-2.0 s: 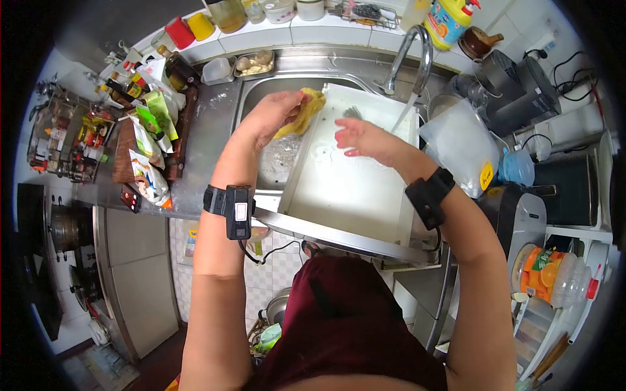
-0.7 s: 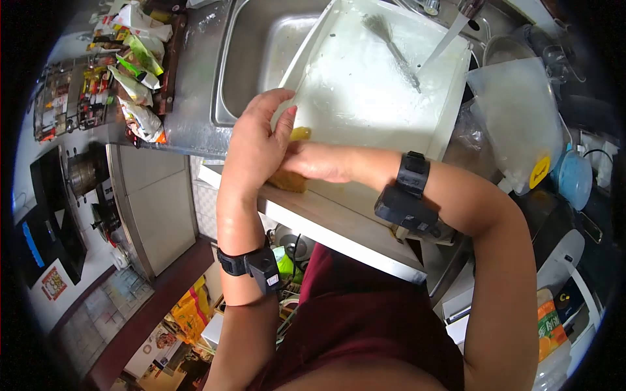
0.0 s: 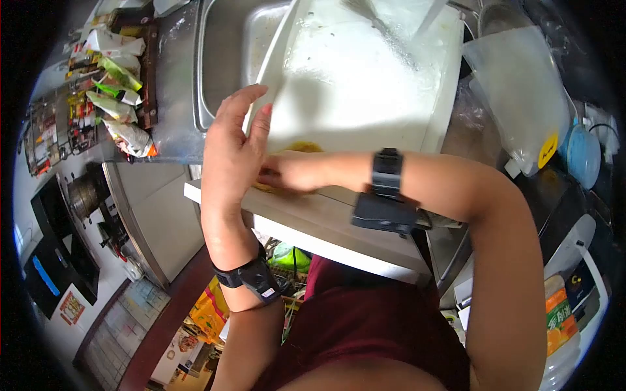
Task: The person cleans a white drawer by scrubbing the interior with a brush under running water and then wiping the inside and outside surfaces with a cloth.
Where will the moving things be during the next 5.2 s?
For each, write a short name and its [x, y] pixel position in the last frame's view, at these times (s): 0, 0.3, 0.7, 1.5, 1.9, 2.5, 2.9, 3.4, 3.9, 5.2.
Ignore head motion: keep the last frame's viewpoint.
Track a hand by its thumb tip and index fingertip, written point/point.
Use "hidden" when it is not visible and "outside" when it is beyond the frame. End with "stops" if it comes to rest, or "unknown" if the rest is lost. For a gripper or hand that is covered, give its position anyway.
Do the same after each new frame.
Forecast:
yellow cloth: [298, 161] [291, 177] [307, 178] [324, 208] [362, 210] [369, 137] [390, 127] [394, 132] [402, 136] [406, 148]
left hand: [266, 108]/[261, 92] [264, 107]/[259, 93] [270, 107]/[265, 90] [268, 108]/[263, 92] [268, 108]/[264, 92] [268, 114]/[264, 94] [278, 111]/[273, 82] [323, 93]/[317, 71] [310, 86]/[308, 68] [330, 105]/[330, 92]
right hand: [256, 180]/[260, 177] [305, 209]/[302, 203] [304, 197]/[303, 191] [360, 242]/[354, 234] [404, 243]/[398, 236] [390, 156]/[389, 153] [395, 156]/[396, 154] [404, 148]/[409, 148] [423, 143]/[426, 142] [430, 173]/[417, 169]

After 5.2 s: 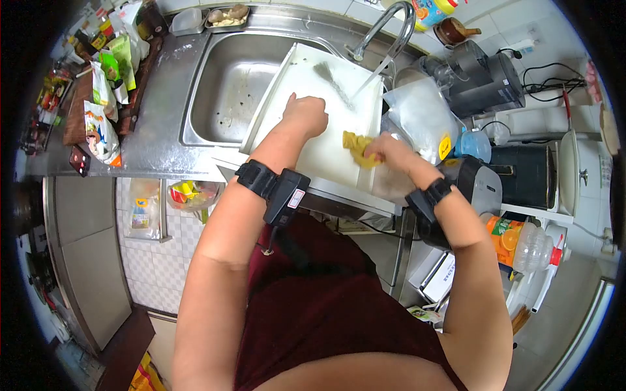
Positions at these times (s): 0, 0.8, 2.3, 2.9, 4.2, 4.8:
yellow cloth: [359, 149] [358, 148] [354, 118] [339, 122] [316, 90] [324, 95]
gray scrubbing brush: [334, 85] [334, 85] [334, 85] [334, 85] [342, 77] [370, 93]
left hand: [324, 115]/[319, 111] [329, 122]/[324, 116] [355, 77]/[352, 76] [330, 80]/[324, 80] [317, 105]/[312, 101] [322, 114]/[317, 111]
right hand: [376, 159]/[368, 158] [372, 150]/[362, 148] [356, 58]/[353, 48] [352, 132]/[340, 118] [363, 91]/[361, 83] [394, 106]/[391, 93]

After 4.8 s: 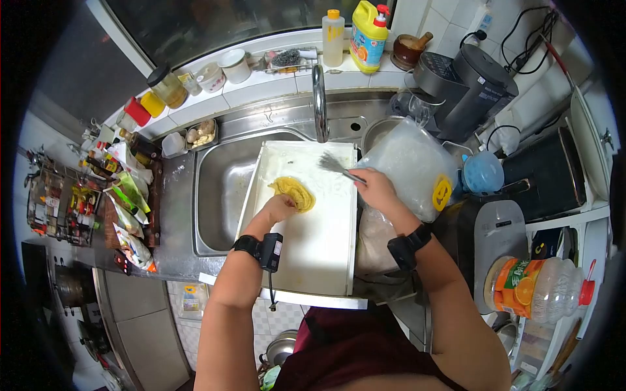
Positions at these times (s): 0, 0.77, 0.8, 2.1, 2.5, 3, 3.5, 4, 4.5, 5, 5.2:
yellow cloth: [293, 193] [303, 201] [303, 202] [323, 158] [299, 158] [285, 157] [271, 155] [296, 159] [314, 173] [312, 184] [312, 186]
gray scrubbing brush: [341, 170] [339, 139] stops
left hand: [297, 211]/[294, 208] [304, 205]/[301, 205] [305, 204]/[302, 204] [301, 196]/[301, 195] [284, 193]/[287, 191] [273, 191]/[280, 184] [265, 192]/[271, 184] [267, 189]/[275, 183] [277, 191]/[284, 184] [283, 189]/[289, 183] [284, 189]/[290, 183]
right hand: [358, 182]/[351, 169] [316, 191]/[307, 175] [312, 206]/[299, 191] [307, 179]/[316, 168] [290, 180]/[294, 172] [280, 179]/[271, 164] [273, 176]/[265, 164] [290, 175]/[292, 164] [322, 173]/[326, 170] [321, 179]/[323, 177] [311, 179]/[311, 176]

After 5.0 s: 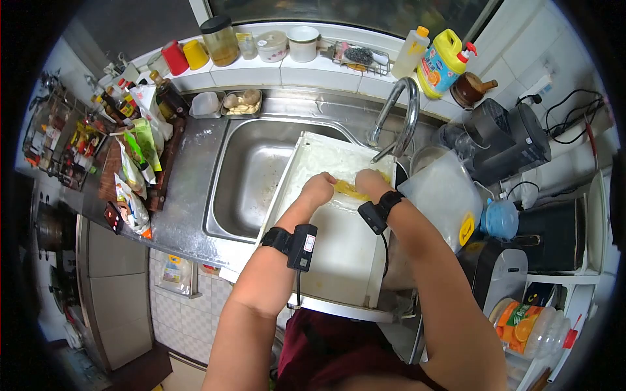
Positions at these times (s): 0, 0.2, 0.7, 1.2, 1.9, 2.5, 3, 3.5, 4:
yellow cloth: [350, 189] [351, 190] [331, 155] [321, 153] [319, 151] [352, 171] [357, 205] [350, 263] [356, 229]
left hand: [326, 187]/[332, 182] [327, 187]/[333, 183] [320, 184]/[326, 179] [317, 182]/[323, 182] [313, 182]/[322, 183] [315, 182]/[324, 184] [324, 181]/[333, 182] [335, 181]/[342, 181] [334, 182]/[341, 182]
right hand: [360, 186]/[361, 184] [352, 184]/[351, 180] [319, 174]/[311, 158] [310, 175]/[306, 173] [308, 169]/[313, 163] [345, 175]/[358, 166] [361, 228]/[362, 227] [364, 289]/[360, 288] [362, 211]/[363, 211]

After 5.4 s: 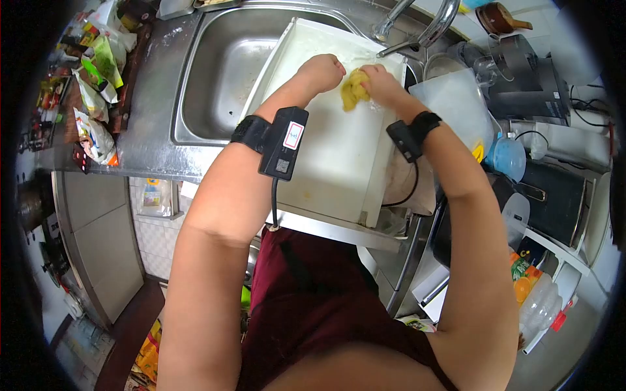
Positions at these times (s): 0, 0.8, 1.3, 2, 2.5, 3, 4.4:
yellow cloth: [354, 88] [350, 169] [288, 143] [304, 104] [271, 153] [344, 169] [303, 214]
left hand: [334, 72]/[341, 75] [327, 76]/[330, 77] [322, 75]/[324, 76] [322, 64]/[321, 64] [321, 62]/[321, 64] [336, 65]/[336, 66] [265, 162]/[267, 149]
right hand: [361, 87]/[360, 68] [359, 206]/[351, 202] [293, 131]/[287, 127] [282, 153]/[269, 127] [288, 197]/[279, 196] [359, 190]/[348, 185] [321, 242]/[316, 224]

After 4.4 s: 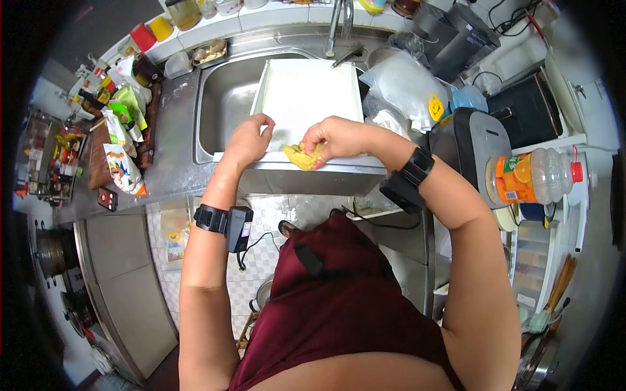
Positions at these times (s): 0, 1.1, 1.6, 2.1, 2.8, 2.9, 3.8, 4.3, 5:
yellow cloth: [302, 156] [244, 156] [225, 157] [320, 155] [314, 112] [314, 112] [279, 91] [277, 81] [295, 77]
left hand: [269, 128]/[269, 123] [208, 112]/[217, 111] [212, 114]/[222, 115] [226, 111]/[233, 115] [251, 124]/[249, 124] [251, 123]/[248, 122] [284, 94]/[280, 92] [291, 101]/[286, 103] [290, 102]/[285, 105]
right hand: [320, 169]/[312, 157] [255, 167]/[248, 152] [232, 165]/[229, 151] [344, 163]/[336, 153] [321, 109]/[322, 95] [325, 111]/[325, 97] [285, 106]/[280, 96] [269, 75]/[269, 66] [313, 83]/[314, 82]

